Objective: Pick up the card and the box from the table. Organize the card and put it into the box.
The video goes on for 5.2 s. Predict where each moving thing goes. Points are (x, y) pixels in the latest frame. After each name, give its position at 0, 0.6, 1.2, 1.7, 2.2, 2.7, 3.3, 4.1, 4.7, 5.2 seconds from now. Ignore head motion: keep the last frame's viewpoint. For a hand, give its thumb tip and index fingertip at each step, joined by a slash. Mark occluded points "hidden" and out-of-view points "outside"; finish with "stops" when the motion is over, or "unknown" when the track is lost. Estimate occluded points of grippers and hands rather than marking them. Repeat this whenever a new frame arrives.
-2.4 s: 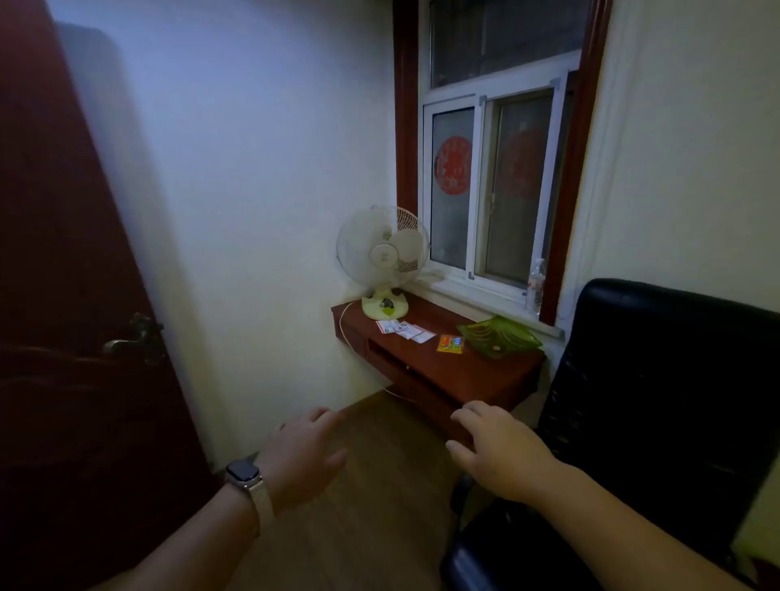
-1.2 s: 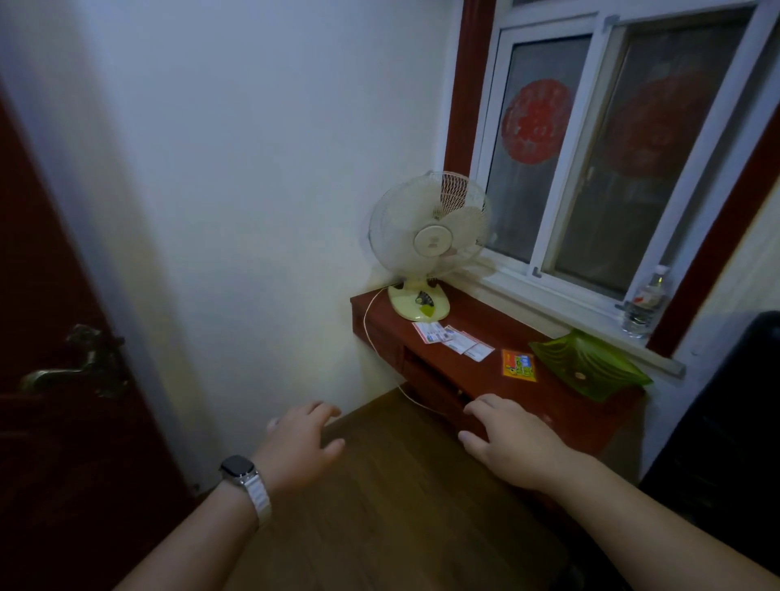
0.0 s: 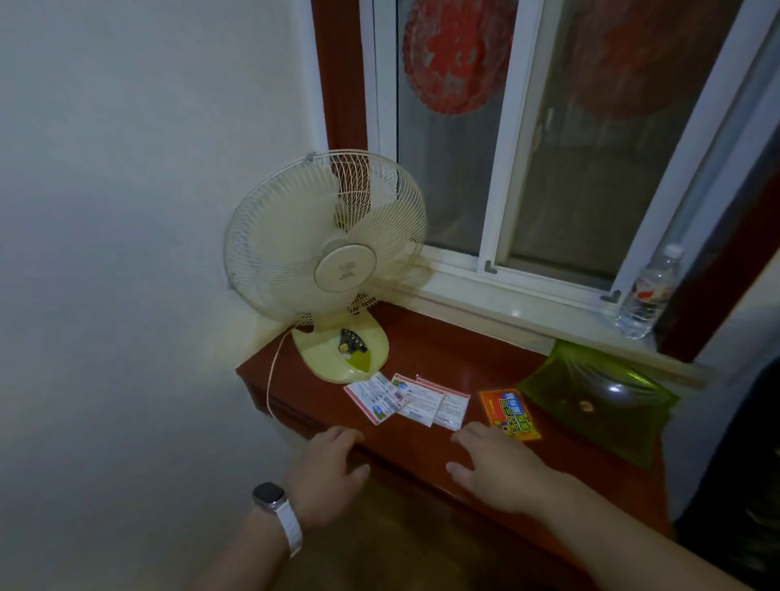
orange card packet: (509, 414) (509, 414) (509, 414) (504, 414) (484, 405) (420, 392) (339, 405) (334, 408) (380, 389) hidden
white printed card packet: (377, 397) (377, 397) (377, 397) (377, 397) (377, 397) (377, 397) (373, 392) (385, 404) (407, 372) (392, 389)
left hand: (372, 462)/(369, 430) (377, 402)/(379, 388) (430, 414)/(432, 416) (462, 409)/(463, 414) (455, 403)/(457, 408) (409, 385)/(417, 389) (339, 399)/(340, 398) (326, 400)/(331, 391) (385, 360)/(399, 367) (383, 380)/(389, 375)
right hand: (444, 463)/(448, 434) (444, 430)/(459, 423) (492, 416)/(517, 412) (496, 420)/(530, 414) (493, 409)/(494, 403) (423, 387)/(425, 383) (368, 396)/(386, 388) (393, 388)/(386, 386) (416, 363)/(416, 358) (408, 366)/(408, 370)

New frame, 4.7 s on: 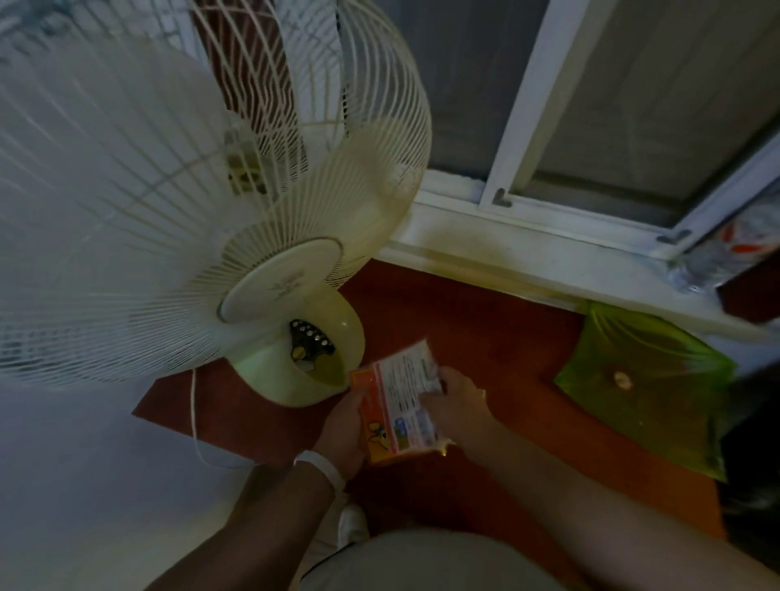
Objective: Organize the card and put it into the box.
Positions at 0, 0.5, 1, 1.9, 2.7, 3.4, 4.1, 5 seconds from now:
white printed card packet: (408, 397) (385, 412) (351, 430) (374, 413) hidden hidden hidden hidden
white printed card packet: (418, 400) (418, 400) (405, 406) (440, 377) (388, 401) (367, 415) (368, 417) hidden
white printed card packet: (467, 407) (467, 407) (467, 407) (467, 407) (467, 407) (435, 412) (450, 408) (384, 424)
left hand: (372, 384)/(394, 388) (371, 407)/(377, 390) (338, 425)/(338, 411) (354, 398)/(366, 389) (379, 392)/(384, 380) (360, 411)/(360, 401) (360, 412)/(363, 398) (381, 411)/(391, 404)
right hand: (426, 393)/(422, 382) (409, 391)/(408, 391) (401, 427)/(412, 374) (458, 373)/(455, 371) (403, 391)/(412, 385) (427, 429)/(445, 378) (466, 401)/(469, 392) (409, 420)/(425, 414)

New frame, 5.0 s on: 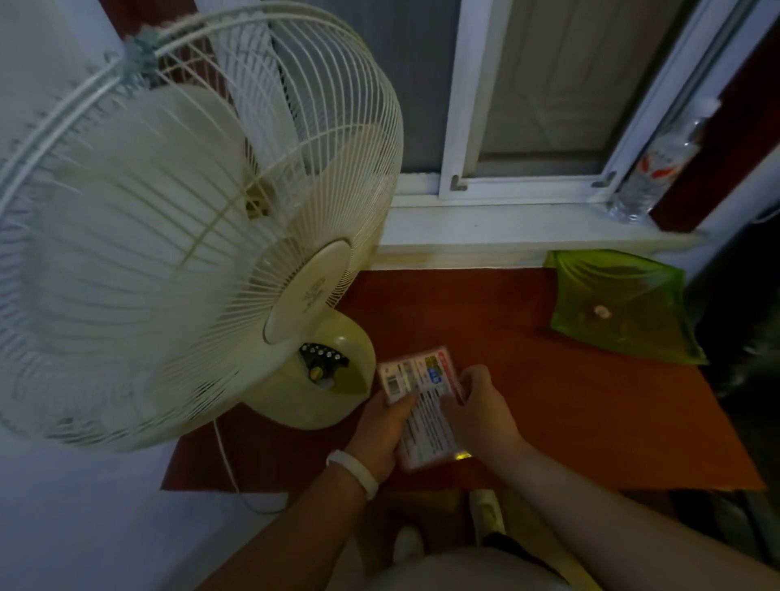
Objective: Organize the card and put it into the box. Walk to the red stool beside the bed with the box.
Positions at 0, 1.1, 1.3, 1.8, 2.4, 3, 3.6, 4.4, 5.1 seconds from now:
white printed card packet: (423, 407) outside hidden hidden hidden hidden hidden hidden hidden
left hand: (416, 395)/(423, 387) outside outside outside outside unknown
right hand: (446, 393)/(459, 383) outside outside outside outside unknown

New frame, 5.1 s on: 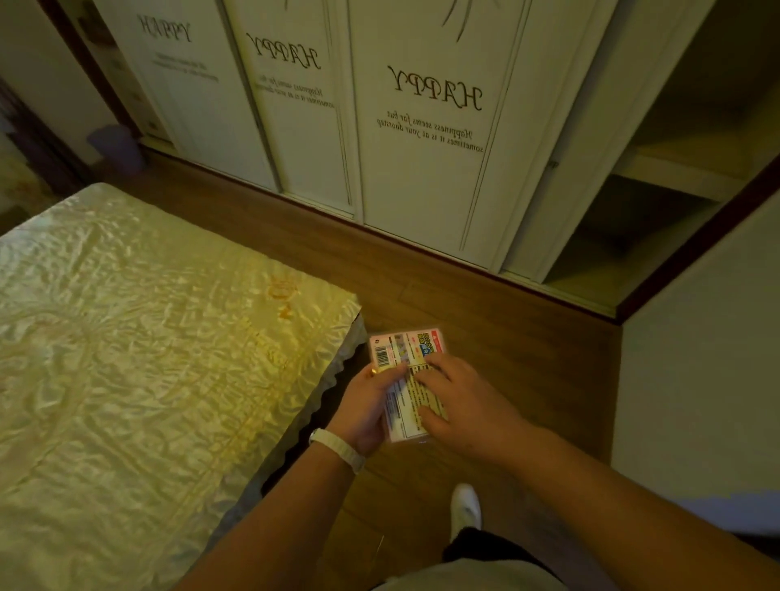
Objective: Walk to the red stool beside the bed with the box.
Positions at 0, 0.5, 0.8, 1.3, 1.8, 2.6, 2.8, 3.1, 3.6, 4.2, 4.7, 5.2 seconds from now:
white printed card packet: (408, 383) (439, 282) (457, 240) (433, 193) (382, 137) (363, 104) (356, 96) (333, 96) (265, 95) (199, 80) (159, 55) (135, 44)
left hand: (406, 368)/(413, 361) (434, 273)/(438, 271) (453, 232)/(454, 232) (428, 188)/(431, 190) (379, 132)/(382, 140) (357, 100)/(358, 107) (352, 93)/(351, 99) (327, 93)/(327, 101) (260, 93)/(261, 101) (194, 79)/(196, 84) (153, 52)/(154, 58) (128, 41)/(131, 47)
right hand: (416, 405)/(413, 366) (451, 292)/(442, 266) (474, 248)/(461, 225) (444, 196)/(436, 181) (392, 137)/(387, 125) (374, 101)/(364, 95) (368, 91)/(358, 87) (345, 91)/(334, 86) (273, 89)/(263, 85) (206, 74)/(197, 70) (167, 50)/(155, 46) (142, 39)/(131, 36)

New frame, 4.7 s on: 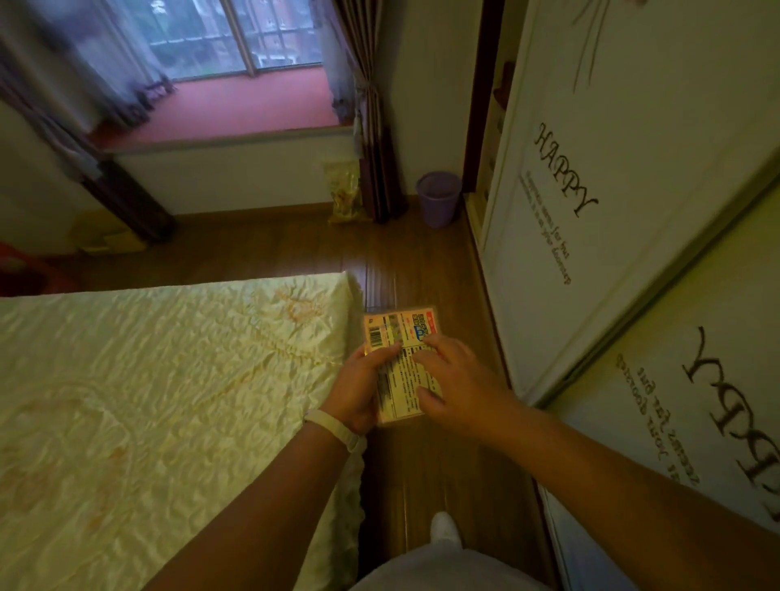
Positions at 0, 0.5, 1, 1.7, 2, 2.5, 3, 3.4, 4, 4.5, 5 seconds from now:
white printed card packet: (402, 364) (413, 274) (379, 200) (367, 137) (364, 113) (333, 97) (266, 96) (226, 91) (181, 89) (136, 93) (65, 114)
left hand: (397, 350)/(404, 340) (408, 264)/(414, 262) (375, 195)/(381, 199) (364, 133)/(369, 140) (359, 109)/(362, 117) (328, 94)/(329, 101) (262, 96)/(263, 100) (221, 90)/(223, 97) (175, 89)/(178, 99) (129, 92)/(132, 99) (57, 113)/(61, 122)
right hand: (414, 384)/(411, 345) (424, 284)/(420, 258) (383, 201)/(382, 183) (372, 135)/(371, 124) (371, 110)/(366, 101) (342, 93)/(335, 86) (274, 92)/(265, 86) (235, 86)/(224, 81) (191, 83)/(178, 80) (145, 86)/(131, 86) (74, 106)/(57, 105)

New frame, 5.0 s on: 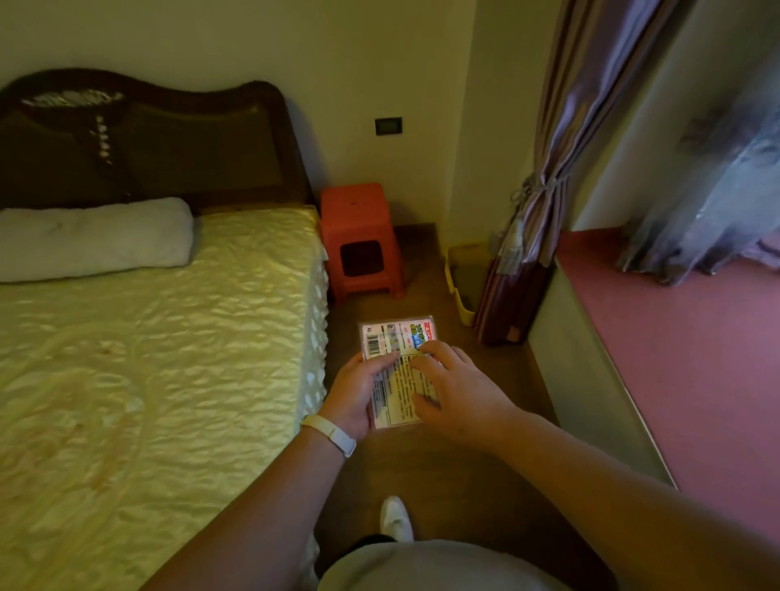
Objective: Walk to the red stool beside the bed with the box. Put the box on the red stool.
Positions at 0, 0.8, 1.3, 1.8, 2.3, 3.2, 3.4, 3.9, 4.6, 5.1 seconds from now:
white printed card packet: (400, 370) (356, 217) (376, 150) (353, 138) (331, 120) (358, 164) (362, 179) (364, 189) (364, 195) (364, 189)
left hand: (396, 355)/(400, 351) (354, 207)/(360, 211) (376, 141)/(377, 148) (350, 133)/(354, 140) (329, 118)/(332, 119) (354, 161)/(357, 165) (357, 177)/(360, 179) (358, 187)/(356, 192) (362, 206)/(355, 198) (363, 193)/(352, 188)
right hand: (411, 393)/(407, 353) (365, 223)/(362, 202) (385, 150)/(380, 135) (359, 134)/(355, 124) (337, 116)/(338, 107) (362, 161)/(364, 158) (366, 175)/(367, 172) (368, 188)/(369, 183) (368, 205)/(370, 188) (369, 192)/(372, 182)

